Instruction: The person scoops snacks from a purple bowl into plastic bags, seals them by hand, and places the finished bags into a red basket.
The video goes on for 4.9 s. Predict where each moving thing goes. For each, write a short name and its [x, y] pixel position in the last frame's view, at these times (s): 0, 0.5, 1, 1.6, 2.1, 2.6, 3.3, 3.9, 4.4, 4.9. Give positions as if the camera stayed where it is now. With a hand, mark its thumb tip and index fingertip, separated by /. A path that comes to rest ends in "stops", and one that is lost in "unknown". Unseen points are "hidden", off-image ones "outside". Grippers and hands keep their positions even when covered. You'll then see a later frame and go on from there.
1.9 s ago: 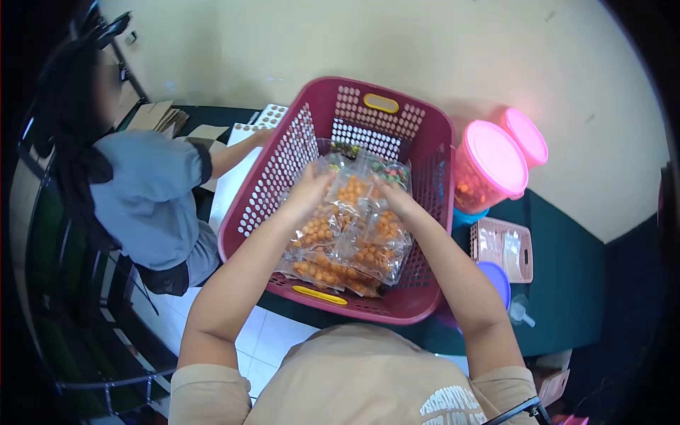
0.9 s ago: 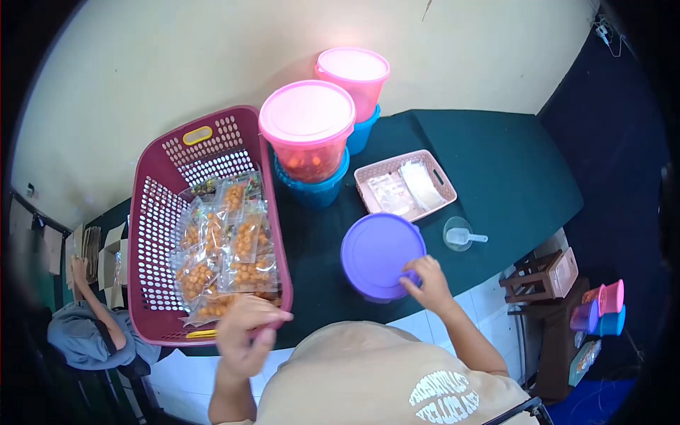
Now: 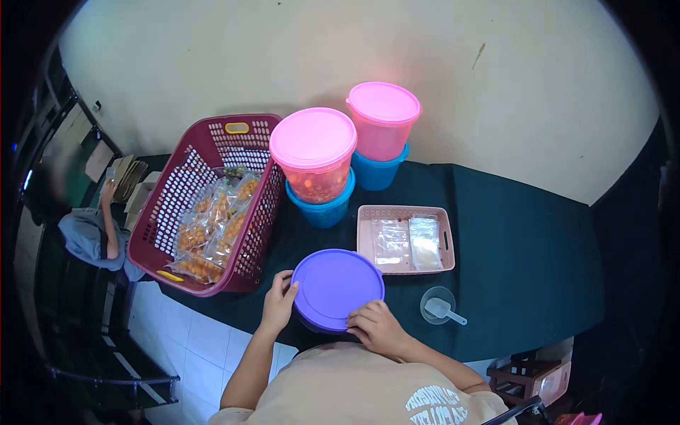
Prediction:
purple round lid: [337, 289] [326, 178] [309, 139] stops
purple bowl of orange snacks: [331, 327] [336, 292] stops
clear zip bag: [390, 241] [390, 241] [390, 241] [387, 239] [387, 257] [351, 282] [344, 289] [355, 289] [356, 308] [355, 305]
left hand: [295, 283]/[291, 274] [276, 285]/[285, 279] [268, 296]/[274, 286] [287, 299]/[292, 289] [306, 306]/[312, 295] [343, 290]/[346, 283] [331, 290]/[334, 285] [334, 295]/[335, 292] [361, 331]/[354, 326] [354, 321]/[354, 322]
right hand: [350, 334]/[351, 327] [347, 227]/[349, 221] [341, 178]/[346, 170] [381, 265]/[398, 256] [414, 276]/[404, 270] [380, 313]/[369, 311] [363, 322]/[359, 319] [361, 322]/[358, 320] [359, 323]/[358, 330] [353, 325]/[358, 326]

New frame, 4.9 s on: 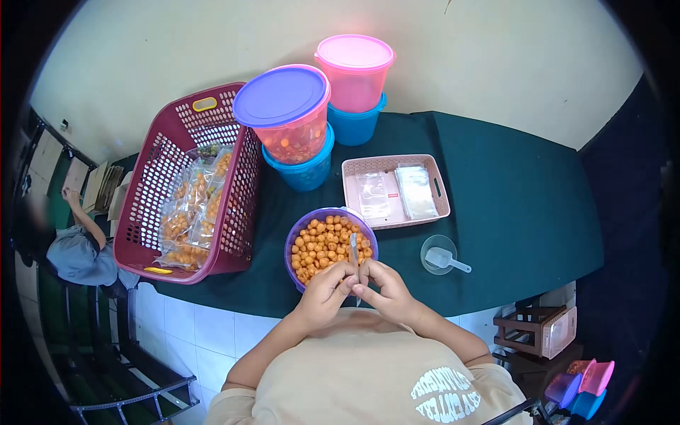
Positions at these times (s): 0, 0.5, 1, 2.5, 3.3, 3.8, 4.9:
clear zip bag: [354, 262] [338, 248] [335, 243] [348, 274] [316, 286] [280, 286] [282, 291]
left hand: [356, 280]/[355, 282] [353, 280]/[350, 280] [340, 270]/[347, 260] [339, 284]/[334, 287] [366, 306]/[352, 268] [312, 283]/[297, 263] [328, 303]/[326, 285]
right hand: [355, 285]/[361, 286] [357, 279]/[362, 277] [363, 281]/[365, 275] [347, 289]/[358, 294] [356, 289]/[359, 280] [452, 258]/[467, 247] [330, 304]/[337, 296]

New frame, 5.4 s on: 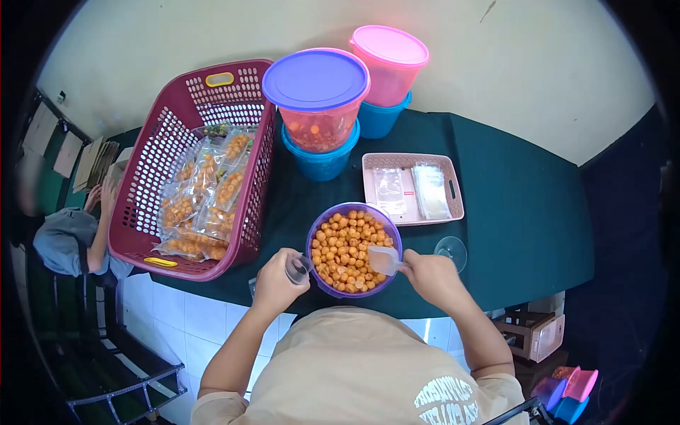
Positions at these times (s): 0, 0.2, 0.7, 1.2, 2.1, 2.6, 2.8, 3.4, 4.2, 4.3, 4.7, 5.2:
clear zip bag: [292, 273] [297, 269] [296, 276] [312, 291] [299, 273] [306, 281] [310, 282] [315, 284] [308, 288] [313, 285] [321, 282] [320, 285]
translucent plastic scoop: [387, 260] [358, 260] [366, 254] [360, 271] [382, 265] [357, 266] [358, 259] [363, 259] [381, 254] [378, 255] [376, 266] [373, 271]
left hand: [308, 281]/[299, 261] [313, 274]/[300, 257] [316, 277]/[303, 252] [339, 291]/[326, 261] [323, 281]/[306, 256] [324, 292]/[306, 266] [329, 292]/[310, 266] [334, 294]/[313, 270] [327, 287]/[308, 275] [330, 284]/[311, 274] [340, 286]/[322, 267] [351, 292]/[341, 259]
right hand: [399, 271]/[407, 265] [370, 266]/[378, 263] [388, 257]/[392, 266] [389, 266]/[398, 268] [403, 265]/[417, 256] [372, 271]/[379, 274] [369, 264]/[375, 263] [379, 261]/[383, 263] [408, 262]/[405, 264] [411, 257]/[407, 260] [414, 256]/[418, 262] [411, 262]/[417, 262]

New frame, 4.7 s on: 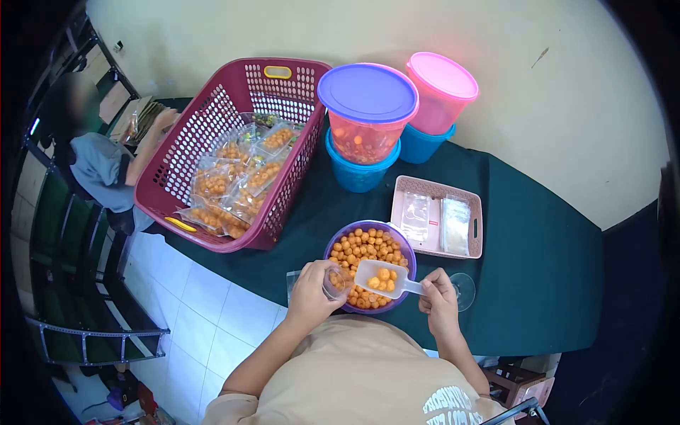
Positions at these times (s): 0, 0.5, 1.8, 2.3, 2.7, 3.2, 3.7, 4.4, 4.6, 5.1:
clear zip bag: [329, 283] [328, 286] [357, 295] [317, 274] [320, 289] [336, 283] [324, 282] [330, 284] [340, 286] [358, 299]
translucent plastic scoop: [386, 279] [382, 285] [398, 294] [382, 266] [413, 284] [398, 290] [394, 285] [410, 279] [409, 278] [403, 293]
left hand: [347, 292]/[335, 270] [355, 300]/[354, 266] [368, 305]/[363, 274] [333, 278]/[320, 260] [337, 281]/[325, 268] [353, 293]/[346, 273] [343, 290]/[329, 274] [345, 294]/[329, 261] [355, 298]/[343, 264] [377, 314]/[372, 275]
right hand: [424, 280]/[426, 286] [419, 284]/[425, 286] [428, 321]/[440, 316] [402, 292]/[403, 291] [424, 291]/[432, 292] [420, 290]/[422, 294] [431, 284]/[425, 285] [446, 283]/[438, 284] [446, 281]/[439, 283] [455, 288]/[446, 288]

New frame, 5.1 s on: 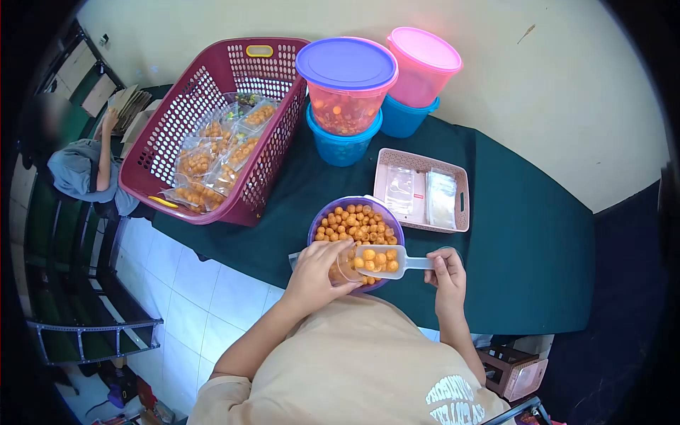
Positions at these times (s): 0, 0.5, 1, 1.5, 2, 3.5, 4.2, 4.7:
clear zip bag: [338, 268] [342, 269] [345, 269] [347, 267] [350, 272] [341, 292] [349, 272] [288, 256]
translucent plastic scoop: [385, 261] [391, 261] [391, 262] [394, 257] [391, 259] [383, 292] [449, 260] [466, 276]
left hand: [357, 284]/[351, 242] [360, 287]/[355, 243] [362, 286]/[358, 242] [362, 286]/[356, 241] [367, 290]/[361, 241] [348, 291]/[400, 269] [362, 276]/[386, 252] [260, 215]/[281, 210]
right hand: [438, 256]/[430, 256] [444, 254]/[435, 256] [446, 253]/[437, 256] [446, 248]/[438, 253] [449, 243]/[439, 247] [425, 268]/[426, 257] [500, 251]/[494, 251] [490, 269]/[488, 271]

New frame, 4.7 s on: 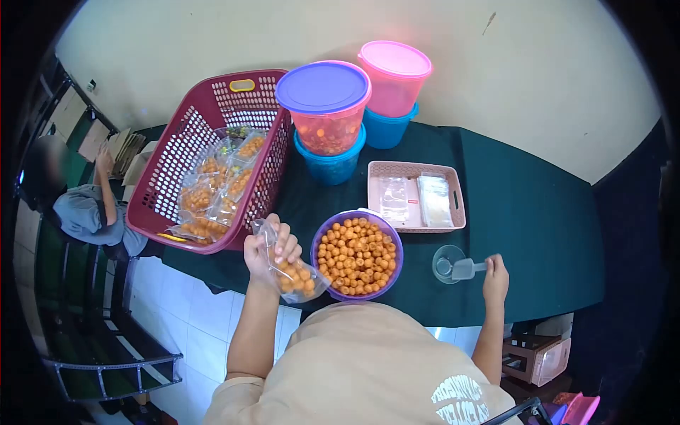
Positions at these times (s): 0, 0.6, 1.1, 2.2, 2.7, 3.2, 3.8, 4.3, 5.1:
purple round lid: [322, 87] [322, 87] [322, 87] [353, 240] [352, 253] [355, 252] [355, 246] stops
clear zip bag: [291, 271] [286, 258] [279, 281] [275, 278] [282, 273] [278, 276] [333, 272] [338, 271] [332, 279]
translucent plastic scoop: [466, 269] [454, 271] [449, 267] stops
left hand: [261, 237]/[279, 231] [271, 243]/[279, 225] [269, 260]/[271, 251] [274, 258]/[268, 248] [283, 258]/[277, 246] [280, 263]/[272, 247] [333, 275]/[325, 253] [321, 259]/[322, 261] [333, 268]/[323, 266]
right hand: [490, 259]/[489, 261] [473, 279]/[479, 277] [399, 179]/[402, 162] [392, 280]/[385, 276] [392, 293]/[382, 288] [399, 282]/[393, 276] [350, 264]/[348, 258] [357, 262]/[356, 251] [349, 264]/[345, 261]

